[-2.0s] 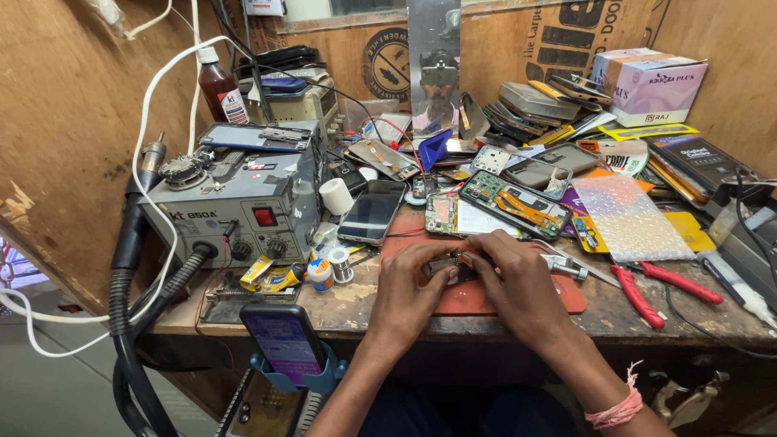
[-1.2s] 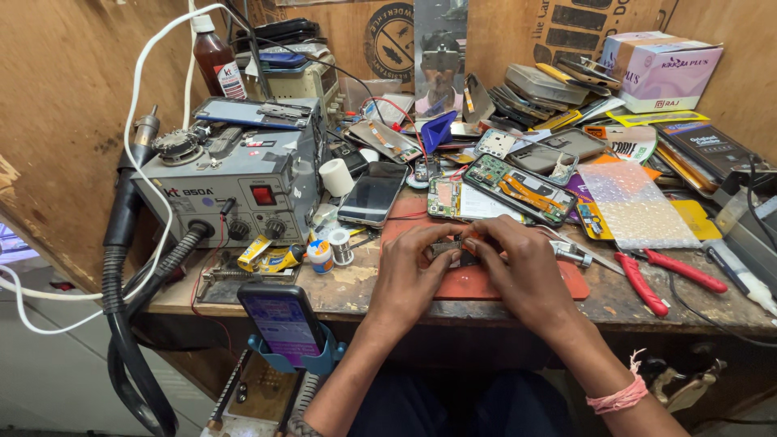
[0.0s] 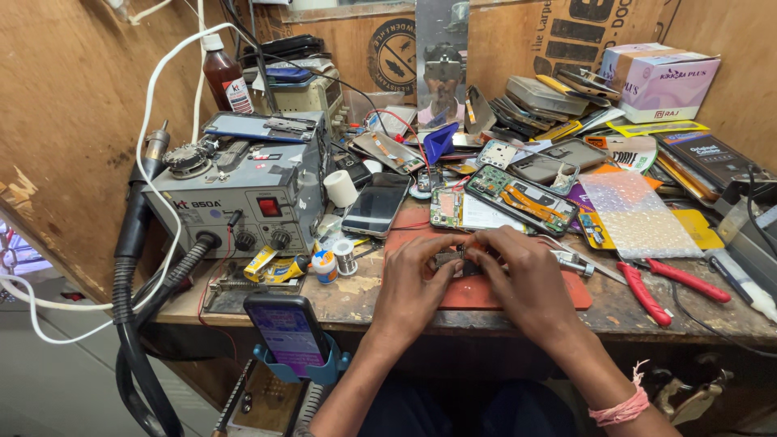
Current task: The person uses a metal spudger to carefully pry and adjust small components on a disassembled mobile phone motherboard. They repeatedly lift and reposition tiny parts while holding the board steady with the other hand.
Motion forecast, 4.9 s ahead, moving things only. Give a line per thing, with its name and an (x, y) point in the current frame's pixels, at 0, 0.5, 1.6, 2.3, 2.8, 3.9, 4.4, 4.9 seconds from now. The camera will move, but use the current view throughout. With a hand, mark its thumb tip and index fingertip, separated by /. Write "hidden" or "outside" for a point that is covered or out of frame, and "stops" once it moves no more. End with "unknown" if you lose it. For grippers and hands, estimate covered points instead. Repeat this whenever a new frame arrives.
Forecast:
left hand: (460, 265)/(463, 235) (457, 264)/(463, 233) (449, 259)/(433, 257) (445, 251)/(444, 239) (454, 256)/(448, 244) stops

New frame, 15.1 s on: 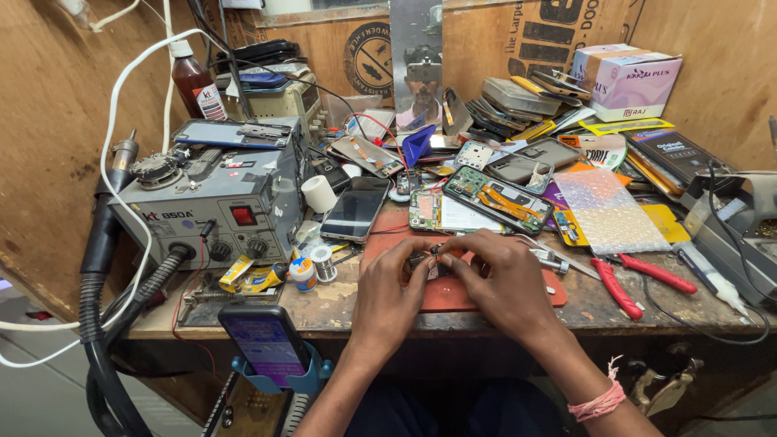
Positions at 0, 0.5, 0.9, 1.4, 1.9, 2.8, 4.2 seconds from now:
right hand: (445, 261)/(445, 247) (499, 225)/(509, 191) (484, 241)/(485, 235) (469, 245)/(467, 241) (467, 241)/(471, 235) (471, 246)/(479, 246) (469, 220)/(468, 205)

